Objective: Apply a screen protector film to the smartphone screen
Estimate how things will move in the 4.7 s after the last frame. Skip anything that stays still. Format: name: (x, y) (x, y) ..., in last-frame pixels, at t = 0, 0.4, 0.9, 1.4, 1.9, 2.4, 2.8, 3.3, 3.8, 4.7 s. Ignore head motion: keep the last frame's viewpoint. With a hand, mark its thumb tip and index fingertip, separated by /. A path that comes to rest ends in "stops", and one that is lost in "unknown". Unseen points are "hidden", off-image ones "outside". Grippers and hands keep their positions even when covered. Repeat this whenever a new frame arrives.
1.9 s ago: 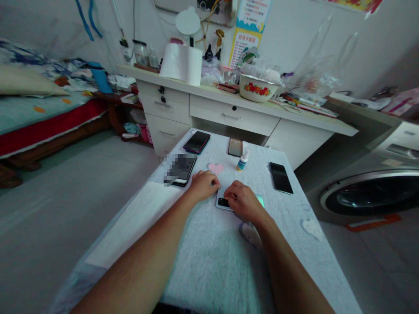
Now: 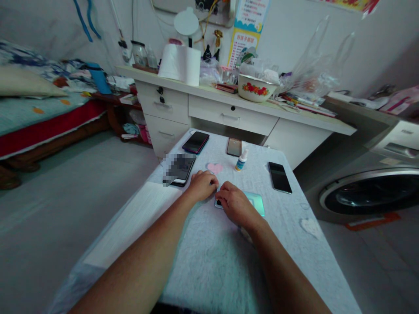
right hand: (221, 198)/(214, 203) (220, 202)/(215, 209) (220, 206)/(215, 212) (218, 197)/(214, 201) (219, 204)/(214, 209) (221, 208)/(215, 211) (229, 209)/(222, 212) (224, 208)/(216, 209) (237, 209)/(230, 213) (230, 207)/(223, 209)

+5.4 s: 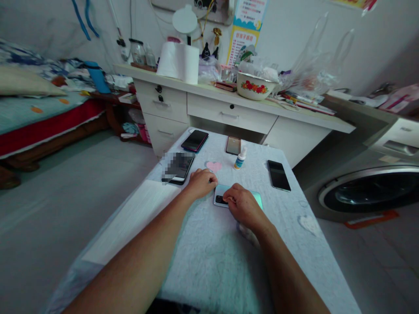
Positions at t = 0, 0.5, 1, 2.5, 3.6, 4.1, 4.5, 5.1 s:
right hand: (230, 200)/(223, 202) (223, 198)/(218, 201) (224, 195)/(218, 199) (229, 197)/(222, 199) (226, 197)/(220, 199) (218, 198)/(213, 202) (218, 202)/(213, 205) (219, 197)/(214, 201)

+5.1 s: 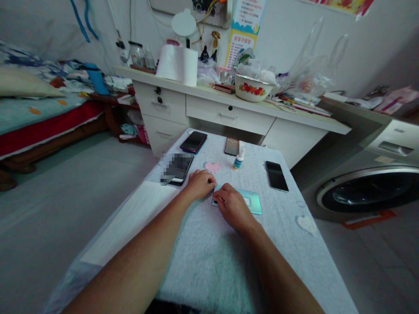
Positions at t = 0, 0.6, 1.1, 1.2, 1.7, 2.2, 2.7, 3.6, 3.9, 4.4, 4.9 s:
right hand: (217, 198)/(212, 202) (219, 198)/(214, 202) (218, 205)/(212, 208) (217, 204)/(212, 207) (218, 199)/(212, 202) (217, 204)/(211, 206) (218, 204)/(212, 207) (233, 206)/(226, 209) (230, 204)/(223, 208) (228, 197)/(222, 199) (229, 197)/(223, 198)

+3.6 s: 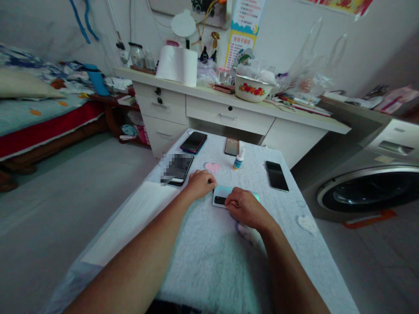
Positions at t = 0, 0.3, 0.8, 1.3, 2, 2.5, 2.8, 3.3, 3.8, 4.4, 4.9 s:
right hand: (233, 206)/(226, 209) (231, 204)/(224, 208) (228, 197)/(223, 199) (229, 197)/(223, 198) (229, 200)/(223, 202) (227, 197)/(221, 198) (219, 195)/(214, 198) (227, 194)/(222, 195) (220, 194)/(214, 195) (228, 189)/(224, 190) (222, 194)/(213, 194)

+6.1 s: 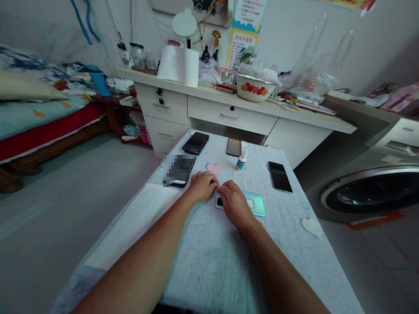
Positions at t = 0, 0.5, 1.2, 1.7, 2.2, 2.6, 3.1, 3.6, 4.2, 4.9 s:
right hand: (221, 192)/(215, 194) (227, 190)/(221, 191) (239, 191)/(233, 192) (232, 193)/(225, 195) (238, 192)/(232, 192) (241, 193)/(236, 195) (255, 196)/(249, 195) (254, 195)/(247, 195) (239, 192)/(232, 192) (259, 194)/(252, 195)

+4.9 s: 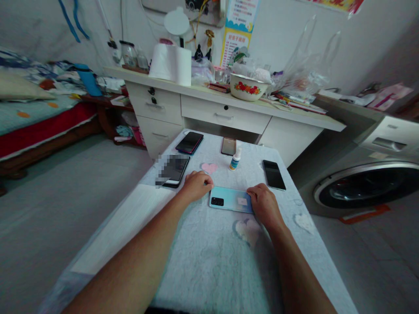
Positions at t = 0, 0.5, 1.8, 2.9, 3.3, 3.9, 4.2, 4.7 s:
right hand: (252, 192)/(246, 193) (257, 193)/(251, 194) (260, 200)/(255, 200) (251, 197)/(245, 196) (250, 196)/(244, 195) (253, 195)/(248, 194) (247, 195)/(240, 195) (238, 197)/(232, 197)

